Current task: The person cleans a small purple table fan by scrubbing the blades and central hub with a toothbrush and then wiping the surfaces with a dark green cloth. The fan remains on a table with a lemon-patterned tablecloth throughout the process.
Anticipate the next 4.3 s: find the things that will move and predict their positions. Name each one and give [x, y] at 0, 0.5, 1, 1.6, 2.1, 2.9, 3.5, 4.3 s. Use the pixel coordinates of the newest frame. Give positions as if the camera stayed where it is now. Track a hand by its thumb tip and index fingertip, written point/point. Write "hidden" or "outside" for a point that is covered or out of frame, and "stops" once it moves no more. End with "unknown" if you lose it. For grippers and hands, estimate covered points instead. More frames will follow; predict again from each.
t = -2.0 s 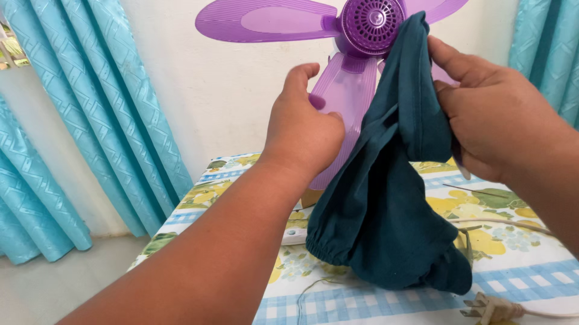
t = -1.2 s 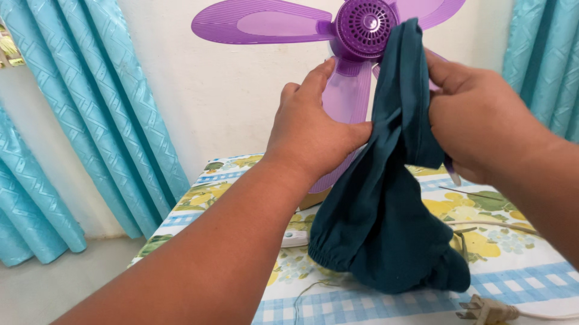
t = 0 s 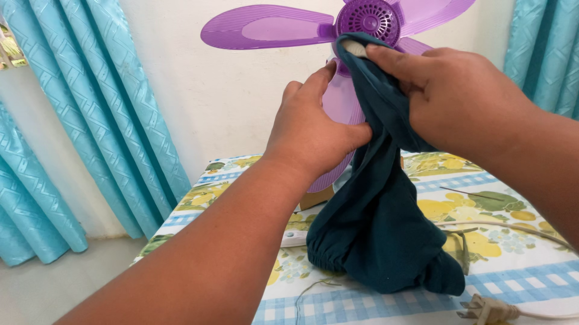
white and purple toothbrush: [360, 51] [371, 51] [392, 61] [386, 59] [409, 100] [435, 74] [402, 62] [392, 67]
dark green cloth: [380, 194] [381, 195] [382, 200] [381, 199] [381, 202] [387, 240] stops
left hand: [369, 135]/[331, 64] [367, 137]/[330, 63] [369, 138]/[329, 61] [369, 135]/[331, 56] [375, 91]/[341, 88] [335, 102]/[319, 119] [366, 144]/[318, 86] [363, 147]/[319, 87]
right hand: [411, 86]/[374, 49] [424, 86]/[389, 49] [443, 97]/[405, 62] [434, 95]/[400, 61] [419, 116]/[398, 86] [443, 99]/[426, 61] [428, 72]/[395, 48] [415, 78]/[385, 50]

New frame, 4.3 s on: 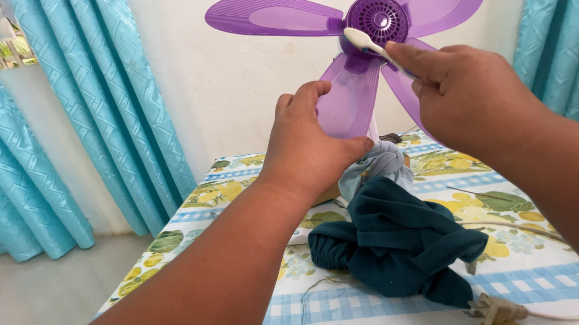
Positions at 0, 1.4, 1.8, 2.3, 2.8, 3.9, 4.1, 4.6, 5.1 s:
white and purple toothbrush: [398, 65] [408, 66] [447, 82] [434, 78] [421, 75] [413, 44] [430, 35] [441, 37] [408, 41]
left hand: [368, 146]/[324, 86] [368, 145]/[323, 84] [364, 145]/[322, 86] [373, 149]/[310, 72] stops
right hand: [421, 77]/[392, 48] [437, 82]/[405, 54] [468, 108]/[450, 72] [446, 111]/[437, 64] [423, 85]/[419, 44] [425, 59]/[415, 29] [430, 46]/[419, 16] [453, 53]/[441, 25] [428, 57]/[406, 34]

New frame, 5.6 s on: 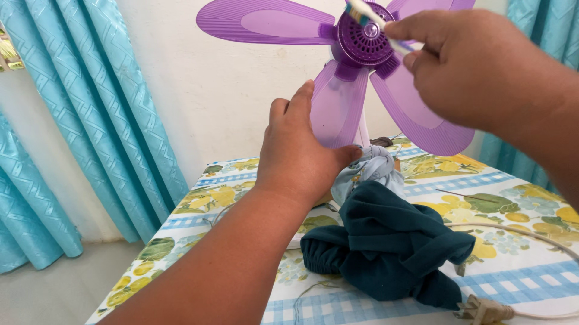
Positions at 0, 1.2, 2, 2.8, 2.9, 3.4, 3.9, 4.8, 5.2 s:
white and purple toothbrush: [402, 46] [430, 92] [402, 46] [393, 95] [385, 85] [417, 54] [397, 54] [390, 68] [413, 47]
right hand: [413, 57]/[393, 32] [433, 114]/[429, 84] [414, 65]/[400, 35] [409, 122]/[393, 94] [402, 108]/[385, 84] [420, 67]/[413, 34] [405, 71]/[390, 39] [400, 87]/[385, 63] [413, 62]/[405, 30]

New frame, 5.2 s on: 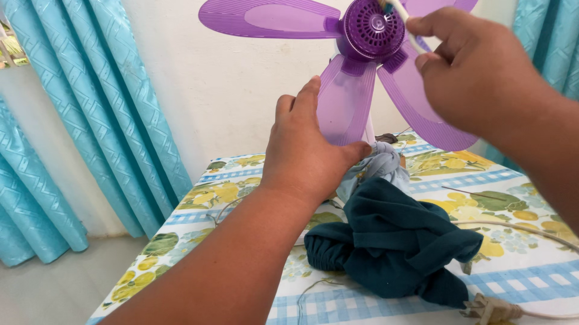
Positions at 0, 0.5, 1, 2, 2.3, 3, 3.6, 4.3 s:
white and purple toothbrush: [419, 42] [402, 72] [409, 91] [411, 63] [406, 55] [410, 54] [403, 75] [396, 80]
right hand: [419, 58]/[410, 25] [405, 89]/[396, 59] [412, 113]/[404, 84] [410, 83]/[406, 49] [406, 74]/[405, 37] [408, 73]/[412, 40] [402, 96]/[401, 64] [397, 102]/[393, 69]

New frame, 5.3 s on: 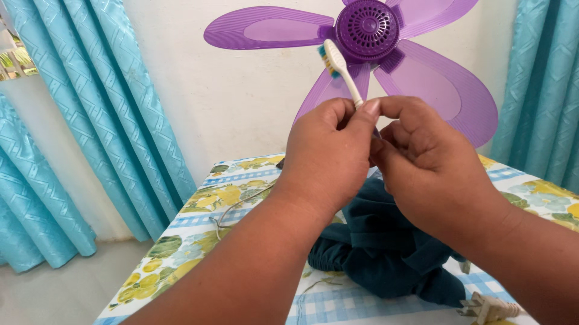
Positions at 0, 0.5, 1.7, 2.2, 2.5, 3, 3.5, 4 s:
white and purple toothbrush: [365, 113] [327, 136] [303, 47] [316, 31] [331, 36] [347, 40] [311, 33] [306, 36]
left hand: [374, 102]/[377, 129] [326, 100]/[337, 116] [309, 54]/[301, 31] [291, 67]/[311, 21] [291, 80]/[326, 32] [299, 80]/[340, 37] [281, 76]/[306, 28] [273, 71]/[302, 32]
right hand: [374, 144]/[366, 115] [460, 102]/[469, 77] [400, 162]/[410, 127] [399, 160]/[408, 128] [400, 159]/[410, 126] stops

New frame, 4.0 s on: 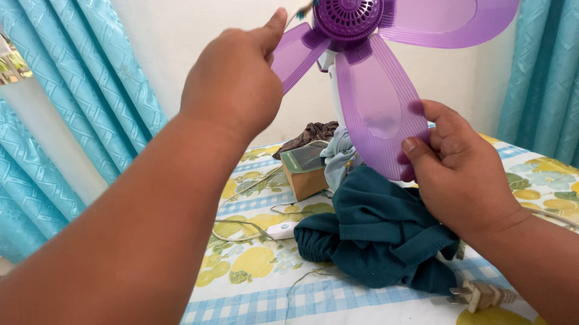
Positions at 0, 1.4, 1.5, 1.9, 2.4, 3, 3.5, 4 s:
white and purple toothbrush: [291, 19] [333, 40] [330, 43] [288, 30] [294, 74] [332, 209] [244, 67] hidden
dark green cloth: [375, 230] [375, 230] [375, 230] [375, 230] [375, 230] [385, 231] [340, 165] hidden
left hand: [260, 60]/[287, 15] [286, 76]/[332, 34] [279, 79]/[326, 39] [251, 71]/[286, 31] [275, 106]/[291, 64] [365, 223]/[335, 244] [281, 61]/[297, 70] unknown

